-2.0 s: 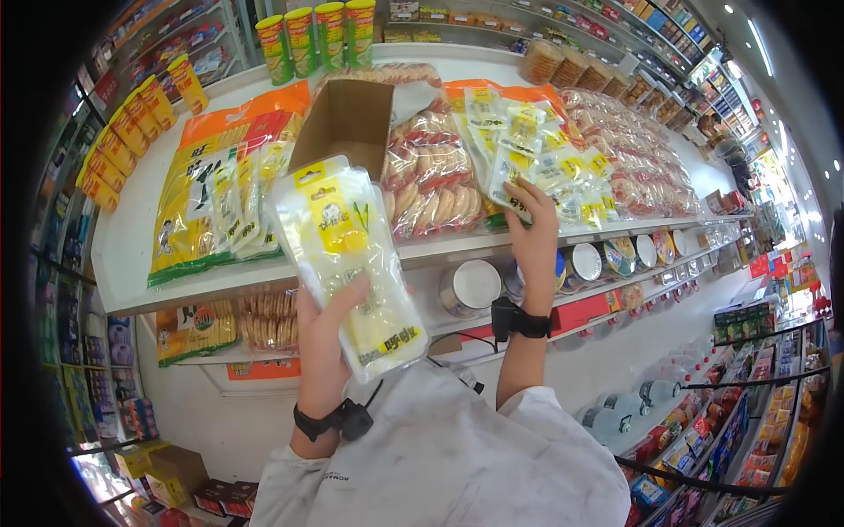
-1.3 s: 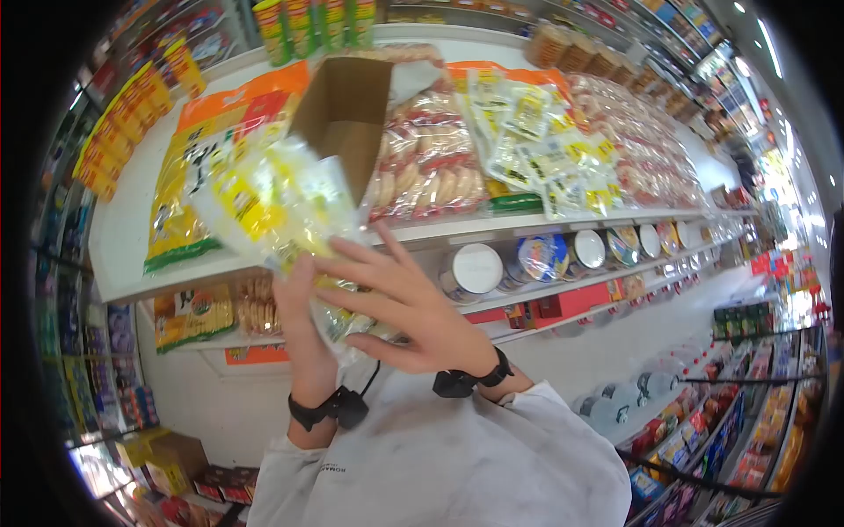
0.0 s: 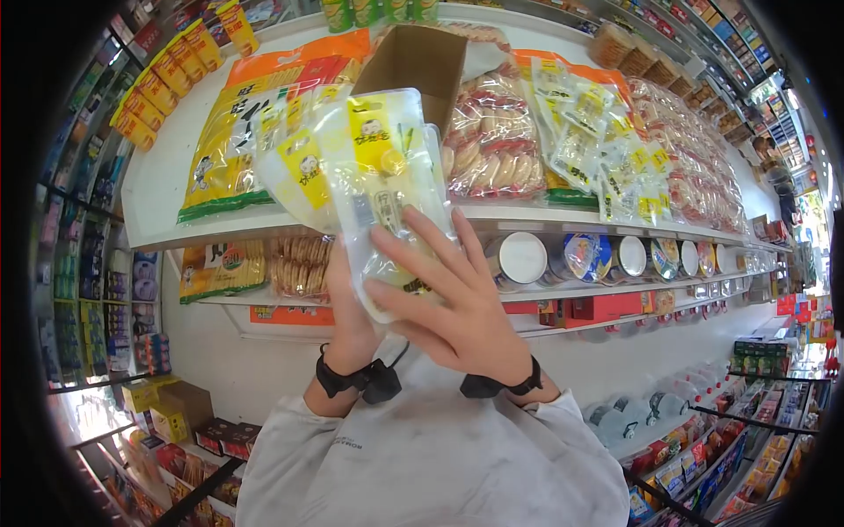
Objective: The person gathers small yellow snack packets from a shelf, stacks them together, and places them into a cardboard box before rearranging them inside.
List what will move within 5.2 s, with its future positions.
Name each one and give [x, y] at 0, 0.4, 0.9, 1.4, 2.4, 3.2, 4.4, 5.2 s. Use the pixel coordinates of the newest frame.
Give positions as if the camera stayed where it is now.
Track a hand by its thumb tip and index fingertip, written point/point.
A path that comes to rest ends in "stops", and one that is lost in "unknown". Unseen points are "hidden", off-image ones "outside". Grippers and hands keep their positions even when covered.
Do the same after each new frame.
stack of yellow snack packets: [369, 198] [346, 204] [346, 176] [296, 233] [306, 213] [322, 202] [383, 213] [508, 205]
left hand: [354, 242]/[374, 209] [351, 224]/[337, 191] [400, 241]/[375, 206] [239, 289]/[283, 185] [258, 261]/[283, 201] [396, 238]/[383, 202] [413, 262]/[398, 219] [508, 203]/[520, 196]
right hand: [404, 320]/[387, 292] [412, 278]/[462, 187] [431, 258]/[436, 211] [360, 290]/[408, 197] [366, 264]/[409, 187] [474, 229]/[465, 165] [556, 172]/[577, 153] [516, 287]/[530, 239]

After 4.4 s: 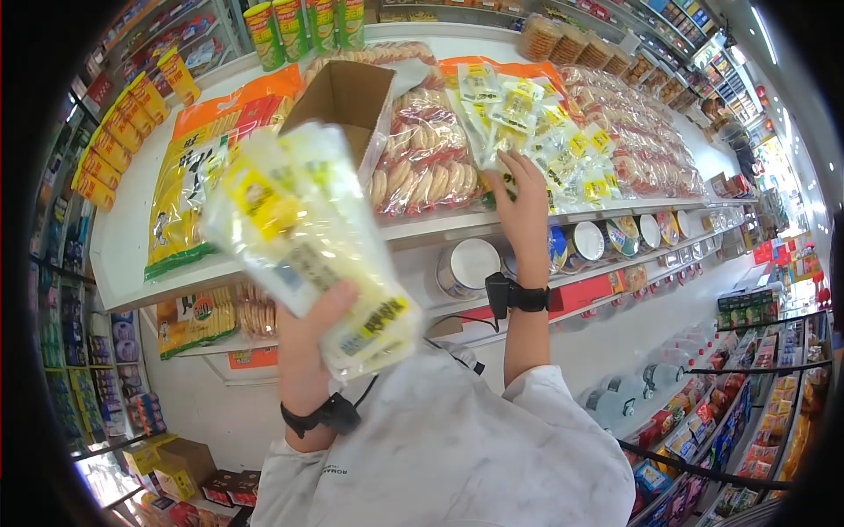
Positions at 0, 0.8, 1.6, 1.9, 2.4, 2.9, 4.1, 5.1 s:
stack of yellow snack packets: [314, 248] [436, 218] [446, 243] [446, 233] [440, 245] [435, 232] [432, 245] [437, 239]
left hand: [345, 289]/[332, 250] [435, 215]/[451, 205] [444, 236]/[455, 231] [420, 213]/[454, 204] [443, 251]/[447, 233] [407, 218]/[445, 215] [431, 251]/[443, 239] [420, 234]/[443, 223]
right hand: [489, 175]/[508, 152] [457, 295]/[460, 246] [574, 206]/[575, 191] [461, 289]/[447, 269] [554, 227]/[561, 200] [460, 287]/[449, 254] [514, 163]/[541, 146] [483, 283]/[451, 270]

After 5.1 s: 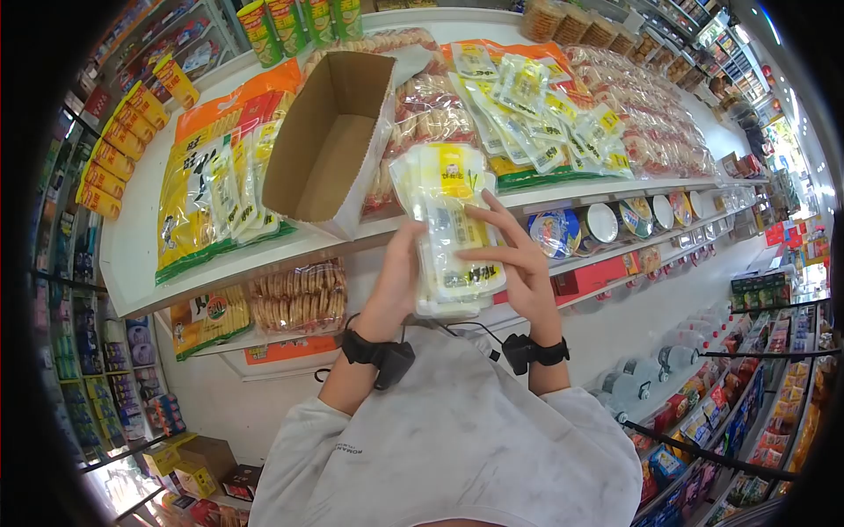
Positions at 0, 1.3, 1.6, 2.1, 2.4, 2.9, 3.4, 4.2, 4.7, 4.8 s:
open cardboard box: [330, 142] [330, 142] [330, 142] [330, 142] [330, 142] [330, 142] [380, 122] [409, 139] [375, 140] [365, 137]
stack of yellow snack packets: [448, 227] [462, 156] [475, 196] [478, 161] [488, 163] [541, 163] [505, 114] [456, 141] [353, 159] [343, 151]
left hand: [430, 223]/[453, 210] [456, 217]/[431, 151] [466, 212]/[448, 141] [511, 227]/[441, 108] [512, 235]/[447, 107] [250, 204]/[224, 167] [360, 195]/[334, 157] [419, 205]/[397, 147] [348, 193]/[322, 153] [335, 195]/[309, 158]
right hand: [496, 270]/[464, 258] [459, 206]/[493, 146] [471, 217]/[489, 172] [454, 207]/[489, 156] [449, 202]/[487, 156] [476, 206]/[512, 172] [415, 168]/[464, 131] [404, 178]/[436, 142] [366, 165]/[375, 160] [351, 183]/[363, 161]

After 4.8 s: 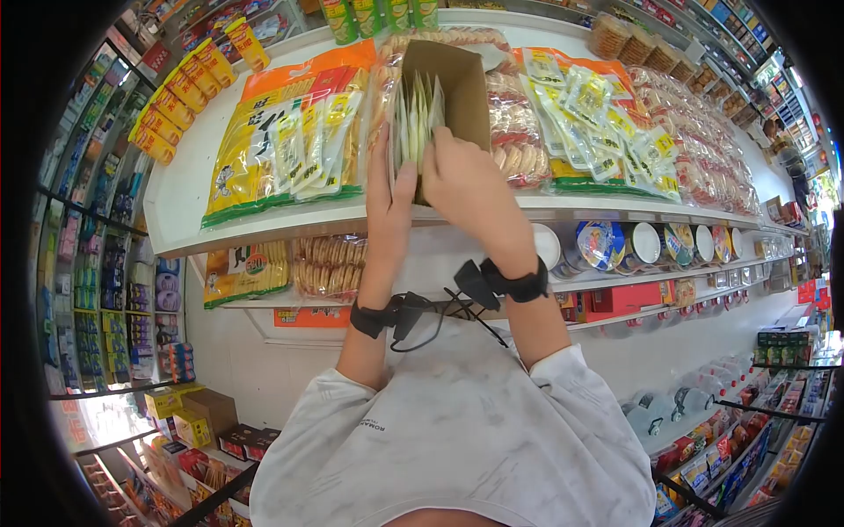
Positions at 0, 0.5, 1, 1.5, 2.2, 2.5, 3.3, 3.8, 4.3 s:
open cardboard box: [442, 116] [421, 127] [397, 100] [405, 108] stops
stack of yellow snack packets: hidden hidden hidden [581, 140] [515, 156] [519, 156] [522, 238] [478, 180] [497, 185]
left hand: [407, 162]/[385, 126] [415, 175]/[364, 136] [341, 138]/[361, 122] [350, 137]/[332, 114] [522, 152]/[542, 154] [522, 169]/[538, 164] [543, 219]/[541, 170] [506, 196]/[523, 188] [469, 152]/[511, 155]
right hand: [423, 154]/[436, 138] [465, 141]/[484, 110] [483, 161]/[498, 117] [575, 169]/[599, 143] [554, 213]/[545, 174] [528, 235]/[541, 199] [531, 217]/[548, 175] [556, 161]/[562, 130] [537, 230]/[533, 199]

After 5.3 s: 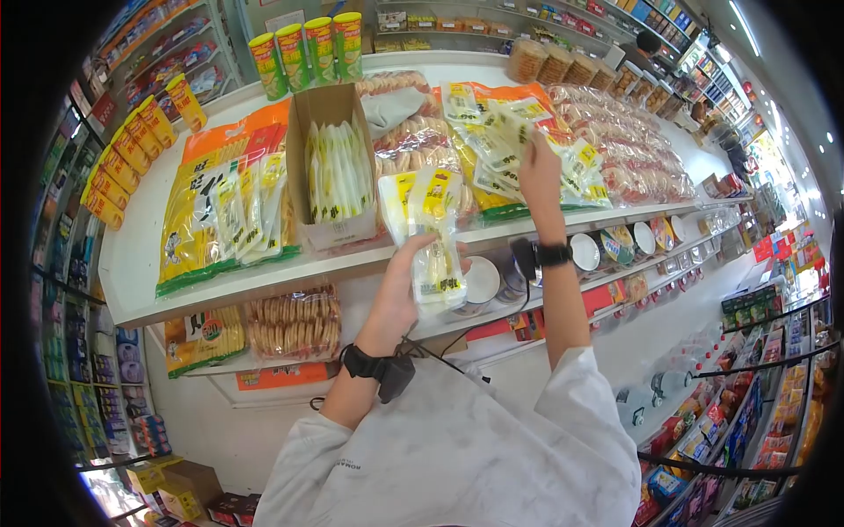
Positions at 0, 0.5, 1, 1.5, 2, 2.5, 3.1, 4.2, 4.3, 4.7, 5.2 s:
stack of yellow snack packets: [427, 235] [433, 230] [418, 228] [422, 237] [427, 229] [432, 239] [425, 240] [431, 244] [429, 240] [433, 228] [494, 219]
left hand: [427, 234]/[451, 233] [436, 223]/[460, 220] [432, 238]/[443, 228] [427, 240]/[448, 237] [426, 226]/[445, 222] [441, 249]/[458, 238] [435, 241]/[450, 230] [434, 253]/[454, 237] [427, 247]/[449, 233] [426, 238]/[445, 229] [484, 250]/[462, 197]
right hand: [527, 142]/[529, 134] [465, 289]/[464, 244] [465, 260]/[467, 221] [504, 187]/[507, 165] [465, 281]/[456, 262] [514, 188]/[517, 168] [517, 225]/[520, 215] [497, 191]/[500, 174] [516, 190]/[517, 174] [469, 277]/[471, 249] [483, 273]/[494, 233]

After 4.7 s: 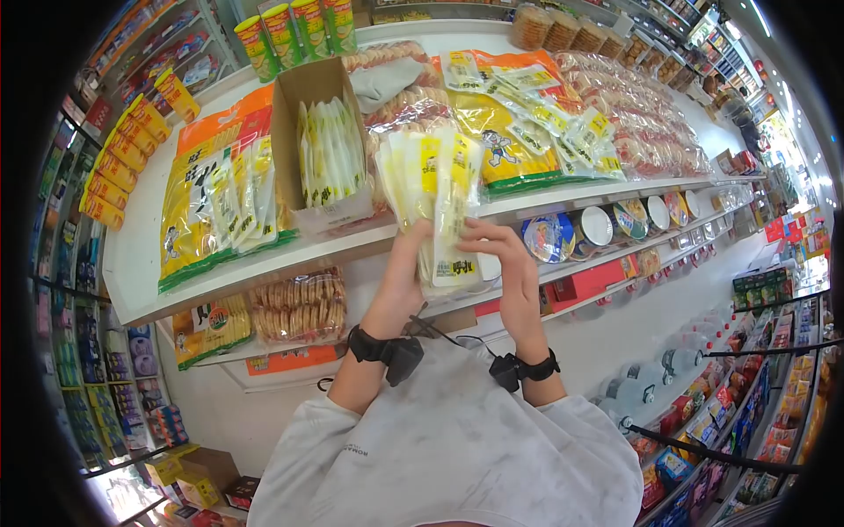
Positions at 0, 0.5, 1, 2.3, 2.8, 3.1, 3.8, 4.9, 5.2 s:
stack of yellow snack packets: [331, 150] [331, 150] [331, 150] [331, 150] [331, 150] [331, 150] [335, 147] [313, 148] [315, 148]
stack of yellow snack packets: [435, 204] [497, 193] [473, 188] [453, 128] [446, 139] [479, 131] [506, 148] [358, 67] [333, 58]
left hand: [425, 216]/[447, 206] [488, 229]/[463, 171] [487, 239]/[443, 162] [497, 169]/[393, 89] [509, 176]/[400, 106] [510, 200]/[401, 87] [331, 160]/[351, 135] [327, 153]/[326, 154] [340, 139]/[334, 134]
right hand: [473, 259]/[473, 227] [487, 253]/[500, 209] [454, 220]/[489, 167] [432, 171]/[467, 111] [451, 173]/[474, 131] [432, 193]/[468, 138] [455, 186]/[485, 154] [329, 102]/[396, 48] [320, 84]/[377, 26]

